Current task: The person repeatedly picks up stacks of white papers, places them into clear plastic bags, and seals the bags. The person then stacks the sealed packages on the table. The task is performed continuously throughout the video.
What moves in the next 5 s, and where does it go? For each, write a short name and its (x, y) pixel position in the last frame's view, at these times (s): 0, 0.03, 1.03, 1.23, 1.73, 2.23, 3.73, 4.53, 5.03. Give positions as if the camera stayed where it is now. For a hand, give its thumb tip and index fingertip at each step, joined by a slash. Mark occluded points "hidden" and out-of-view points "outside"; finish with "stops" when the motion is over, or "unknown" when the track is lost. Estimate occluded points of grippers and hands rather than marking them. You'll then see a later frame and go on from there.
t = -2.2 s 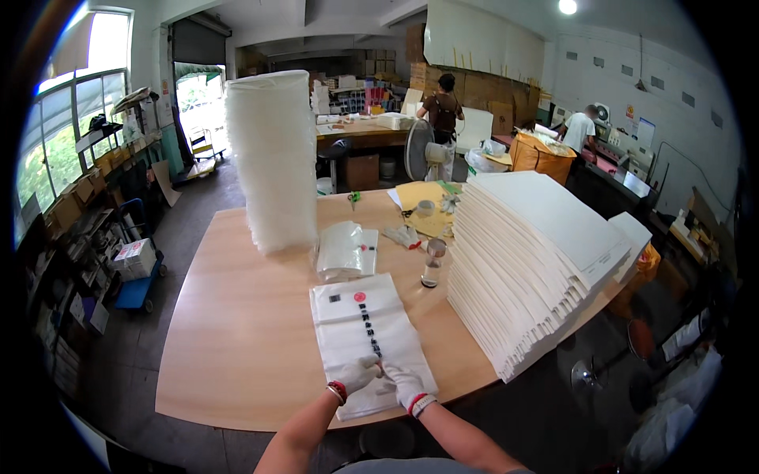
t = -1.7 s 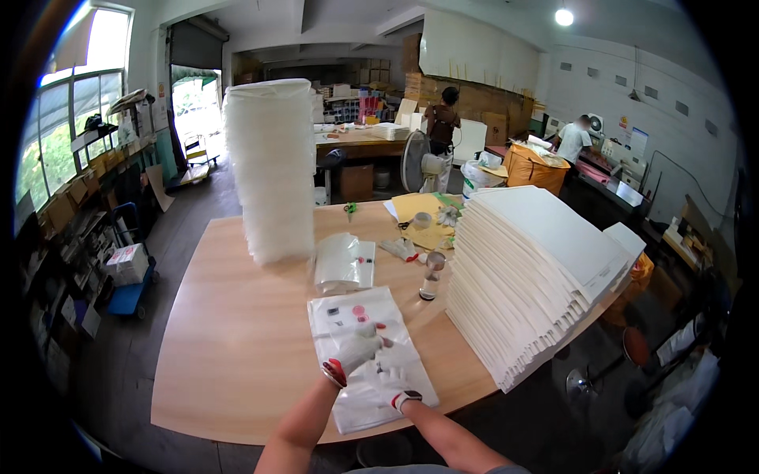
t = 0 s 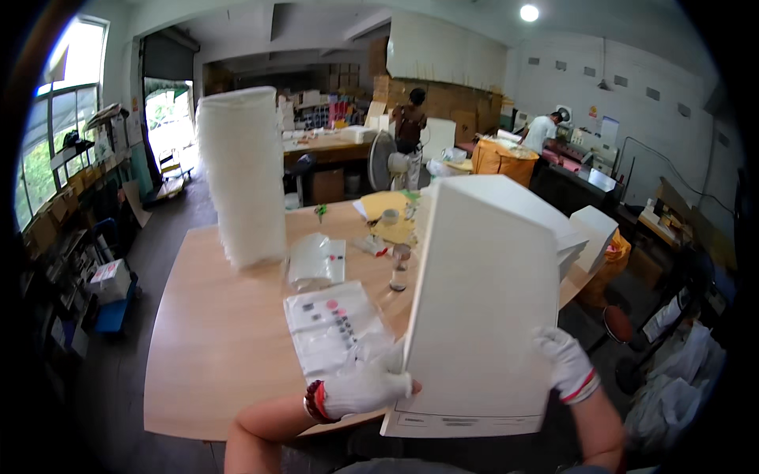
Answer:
clear printed plastic bag: (340, 337) (341, 339) (354, 338) (373, 351) (354, 342) (372, 399) (239, 387) stops
bundle of white paper: (480, 314) (482, 315) (404, 404) (399, 392) (373, 391) (373, 402) (239, 385) stops
bundle of white paper: (522, 199) (522, 199) (522, 199) (522, 199) (522, 199) (522, 199) (522, 199) (522, 199) (482, 214)
left hand: (416, 381)/(424, 357) (415, 389)/(421, 356) (369, 339)/(375, 336) (423, 382)/(421, 369) (327, 380)/(325, 373) (351, 472)/(345, 468) outside (318, 456)/(316, 446) (299, 405)/(276, 391)
right hand: (539, 342)/(534, 337) (531, 349)/(526, 341) (429, 427)/(432, 423) (415, 410)/(423, 403) (404, 360)/(409, 350) (432, 443)/(428, 430) outside (489, 371)/(490, 368) (512, 264)/(514, 239)

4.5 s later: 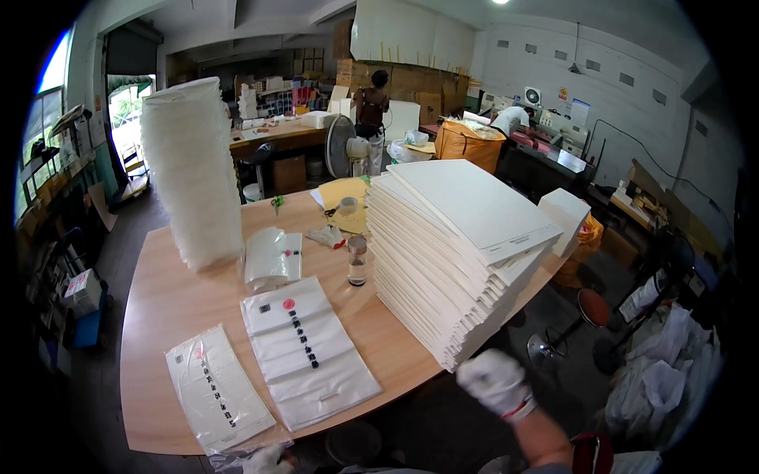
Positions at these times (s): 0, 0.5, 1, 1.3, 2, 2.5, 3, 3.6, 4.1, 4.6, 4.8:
clear printed plastic bag: (308, 352) (308, 352) (308, 352) (308, 352) (308, 352) (303, 351) (288, 343) (296, 342) (313, 350) (327, 395) (330, 407)
bundle of white paper: (477, 204) (468, 207) (475, 194) (478, 303) (431, 350) (380, 390) (334, 353) (372, 395) (346, 391) (336, 406) (334, 410)
left hand: (292, 464)/(290, 453) (272, 409)/(248, 395) (336, 379)/(337, 360) (429, 328)/(442, 327) (368, 413)/(362, 395) (326, 374)/(329, 376) (327, 369)/(333, 367) (358, 356)/(359, 346) (320, 378)/(314, 367) (317, 456)/(313, 452) outside/(323, 471)
right hand: (462, 383)/(464, 380) (487, 268)/(491, 238) (516, 238)/(509, 232) (503, 352)/(493, 327) (419, 406)/(427, 392) (406, 428)/(409, 418) (352, 380)/(351, 377) (398, 412)/(404, 404) (370, 356)/(375, 338) (407, 440)/(401, 432) (405, 455)/(403, 441)

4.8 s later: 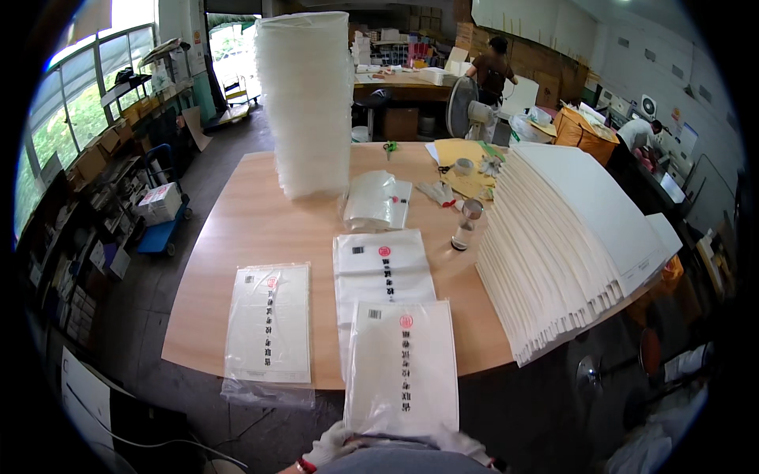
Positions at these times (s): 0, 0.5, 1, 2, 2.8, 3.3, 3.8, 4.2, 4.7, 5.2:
clear printed plastic bag: (402, 371) (345, 348) (264, 324) stops
bundle of white paper: (402, 373) (349, 344) (267, 322) stops
clear printed plastic bag: (383, 278) (383, 278) (383, 278) (391, 299) (391, 291) (411, 303) (387, 307) (387, 307) (386, 303) (401, 315)
bundle of white paper: (591, 205) (591, 205) (591, 205) (591, 205) (591, 205) (598, 202) (569, 323) (551, 336) (442, 353) (410, 356)
left hand: (358, 437)/(359, 429) (310, 415)/(308, 420) (227, 378)/(228, 377) (399, 342)/(397, 343) (405, 304)/(397, 283) (461, 337)/(469, 320) (504, 368)/(518, 341) (468, 416)/(481, 372) (419, 293)/(424, 289) (408, 362)/(417, 350)
right hand: (440, 434)/(443, 418) (401, 393)/(394, 386) (311, 394)/(309, 394) (409, 362)/(403, 367) (403, 354)/(400, 341) (616, 276)/(621, 262) (627, 345)/(618, 337) (489, 388)/(508, 372) (459, 402)/(464, 390) (451, 335)/(457, 324)

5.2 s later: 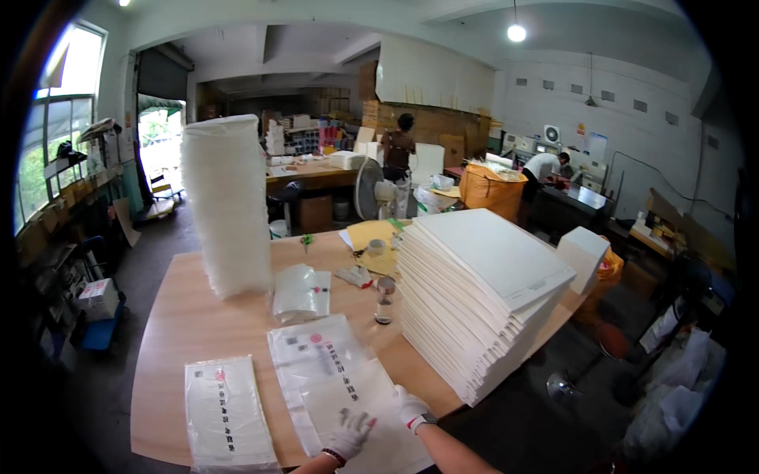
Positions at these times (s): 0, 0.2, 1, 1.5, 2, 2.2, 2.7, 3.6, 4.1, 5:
clear printed plastic bag: (344, 389) (354, 395) (352, 431) (229, 397) (225, 416) stops
bundle of white paper: (365, 424) (365, 430) (353, 429) (230, 394) (225, 413) stops
clear printed plastic bag: hidden (300, 368) (300, 368) (300, 368) (300, 368) (300, 368) (328, 368) (329, 371) (343, 378) (322, 389)
bundle of white paper: (495, 252) (495, 252) (495, 252) (495, 252) (495, 252) (495, 252) (495, 252) (495, 252) (494, 245) (485, 373)
left hand: (364, 429)/(369, 416) (315, 419)/(312, 418) outside (203, 465)/(208, 465) outside (341, 457)/(336, 449) (347, 419)/(346, 417) (347, 384)/(339, 365) (403, 408)/(407, 390) (429, 461)/(433, 432)
right hand: (398, 397)/(401, 387) (396, 406)/(401, 389) outside (294, 460)/(290, 459) (330, 463)/(329, 467) (375, 456)/(374, 459) (359, 424)/(356, 426) (404, 410)/(400, 401) (521, 281)/(518, 274) (435, 433)/(452, 413)

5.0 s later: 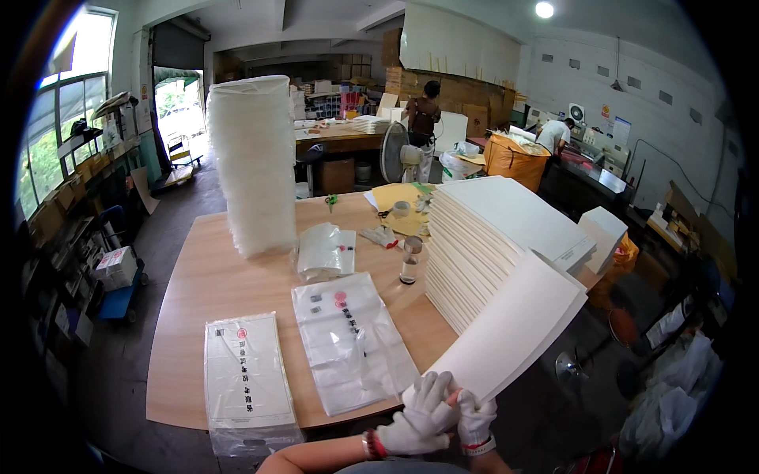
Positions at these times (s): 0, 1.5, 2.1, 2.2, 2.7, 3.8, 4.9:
clear printed plastic bag: (351, 342) (369, 385) (362, 391) (317, 372) (245, 373) stops
bundle of white paper: (508, 335) (373, 397) (363, 389) (318, 368) (244, 369) stops
clear printed plastic bag: hidden (336, 309) (336, 309) (336, 309) (336, 309) (342, 315) (532, 330)
left hand: (450, 422)/(458, 389) (342, 447)/(337, 445) (327, 451)/(329, 449) (292, 445)/(291, 450) (211, 425)/(204, 422) (345, 330)/(347, 324) (457, 371)/(466, 347)
right hand: (458, 392)/(474, 373) (422, 431)/(425, 409) (420, 426)/(412, 425) (378, 418)/(370, 412) (310, 437)/(309, 441) (371, 366)/(374, 354) (552, 240)/(554, 234)

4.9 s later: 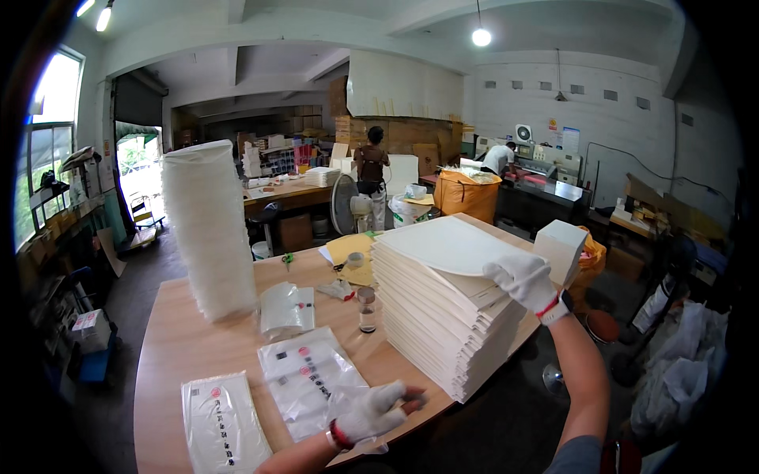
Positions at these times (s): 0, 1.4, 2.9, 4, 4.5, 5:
clear printed plastic bag: (318, 389) (313, 396) (339, 437) (223, 431) stops
bundle of white paper: (457, 249) (393, 440) (341, 435) (223, 427) stops
clear printed plastic bag: hidden hidden (279, 370) (279, 370) (308, 368) (293, 367)
left hand: (415, 411)/(419, 388) (388, 412)/(387, 396) outside (337, 465)/(333, 459) (341, 426)/(339, 426) (330, 386)/(329, 377)
right hand: (491, 274)/(493, 266) (406, 449)/(408, 442) outside (369, 470)/(369, 473) (351, 435)/(351, 433) (327, 413)/(326, 407)

